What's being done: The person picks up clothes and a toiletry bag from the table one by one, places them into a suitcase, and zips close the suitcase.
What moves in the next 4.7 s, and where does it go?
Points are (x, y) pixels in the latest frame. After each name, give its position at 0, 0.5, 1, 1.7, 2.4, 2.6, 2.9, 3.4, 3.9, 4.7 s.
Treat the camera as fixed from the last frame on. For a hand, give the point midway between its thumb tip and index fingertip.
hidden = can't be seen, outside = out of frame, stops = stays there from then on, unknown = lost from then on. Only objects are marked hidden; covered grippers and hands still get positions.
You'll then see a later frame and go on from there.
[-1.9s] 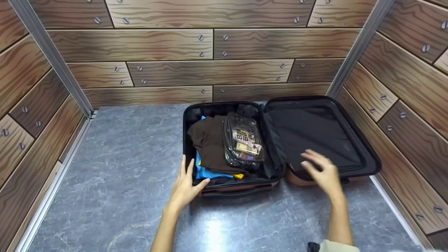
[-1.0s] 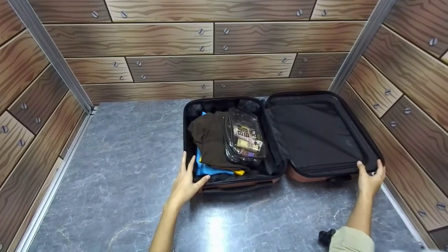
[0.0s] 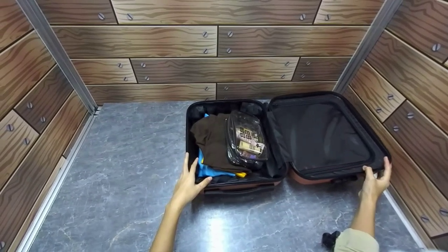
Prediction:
rose-gold suitcase lid: (328, 134) (332, 127) (334, 118) (331, 110) (323, 102) (318, 100) (309, 99) (291, 97) (272, 98) (256, 110)
right hand: (377, 163) (387, 151) (386, 137) (374, 128) (361, 119) (349, 117) (331, 117) (299, 120) (275, 128) (245, 145)

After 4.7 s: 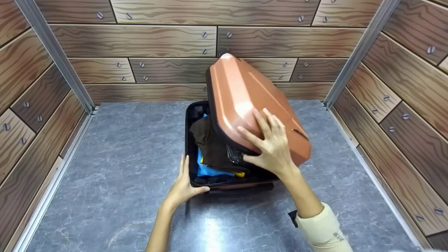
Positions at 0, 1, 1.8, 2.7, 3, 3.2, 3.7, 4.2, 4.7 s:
rose-gold suitcase lid: (256, 110) (241, 124) (236, 127) stops
left hand: (206, 173) (204, 173) (203, 173) (203, 173) (202, 174) (205, 169) (247, 163) (257, 173) (255, 174)
right hand: (246, 145) (219, 174) (214, 181) (215, 184) (219, 182) (240, 166) (296, 145) (297, 153) (295, 158)

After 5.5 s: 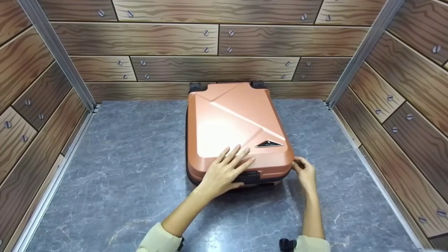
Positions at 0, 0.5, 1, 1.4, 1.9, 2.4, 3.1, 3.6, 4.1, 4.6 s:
metal zipper pull: hidden hidden hidden hidden (293, 165) (293, 164) (293, 164) (293, 166) (292, 170) (291, 174)
left hand: (255, 174) (255, 174) (269, 172) unknown
right hand: (296, 163) (298, 162) (297, 161) (298, 163) (297, 166) (297, 167) (297, 167) (297, 169) (297, 173) (297, 178)

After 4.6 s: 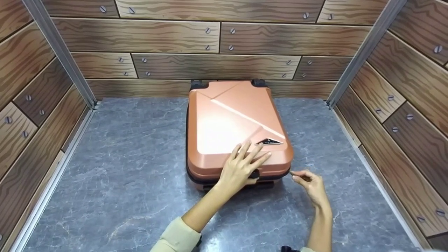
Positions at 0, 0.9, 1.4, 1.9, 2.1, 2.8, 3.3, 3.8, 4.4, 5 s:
metal zipper pull: (291, 172) (288, 176) (288, 177) (288, 178) (287, 178) (285, 180) (282, 181) (281, 181) (263, 184) (263, 185)
left hand: (269, 170) (268, 171) (239, 169) unknown
right hand: (297, 177) (294, 182) (293, 180) (291, 181) (290, 181) (289, 184) (288, 184) (286, 185) (270, 187) (296, 163)

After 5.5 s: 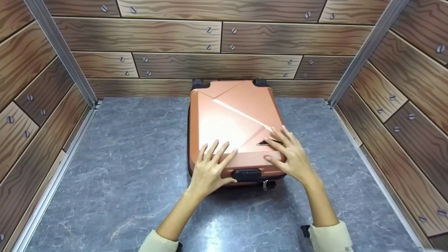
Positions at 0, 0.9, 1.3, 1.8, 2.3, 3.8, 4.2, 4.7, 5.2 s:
metal zipper pull: (265, 185) (265, 185) (265, 185) (265, 185) (264, 184) (251, 185) (245, 186) (238, 186) (227, 187)
left hand: (242, 168) (272, 197) (274, 187) (274, 192) (272, 187) (255, 190) (250, 190) (243, 190) (234, 191)

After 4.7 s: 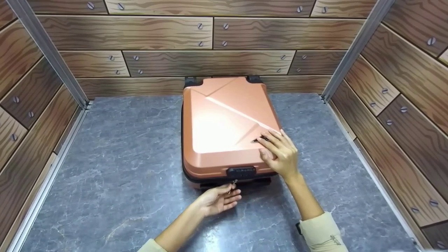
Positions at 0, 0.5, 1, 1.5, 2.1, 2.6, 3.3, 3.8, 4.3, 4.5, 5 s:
metal zipper pull: (233, 183) (223, 185) (222, 185) (217, 184) (209, 185) (205, 185) (198, 184) (195, 184) (191, 183) stops
left hand: (239, 188) (229, 189) (228, 189) (223, 189) (214, 190) (210, 189) (203, 189) (199, 189) (196, 188) (195, 188) (199, 189)

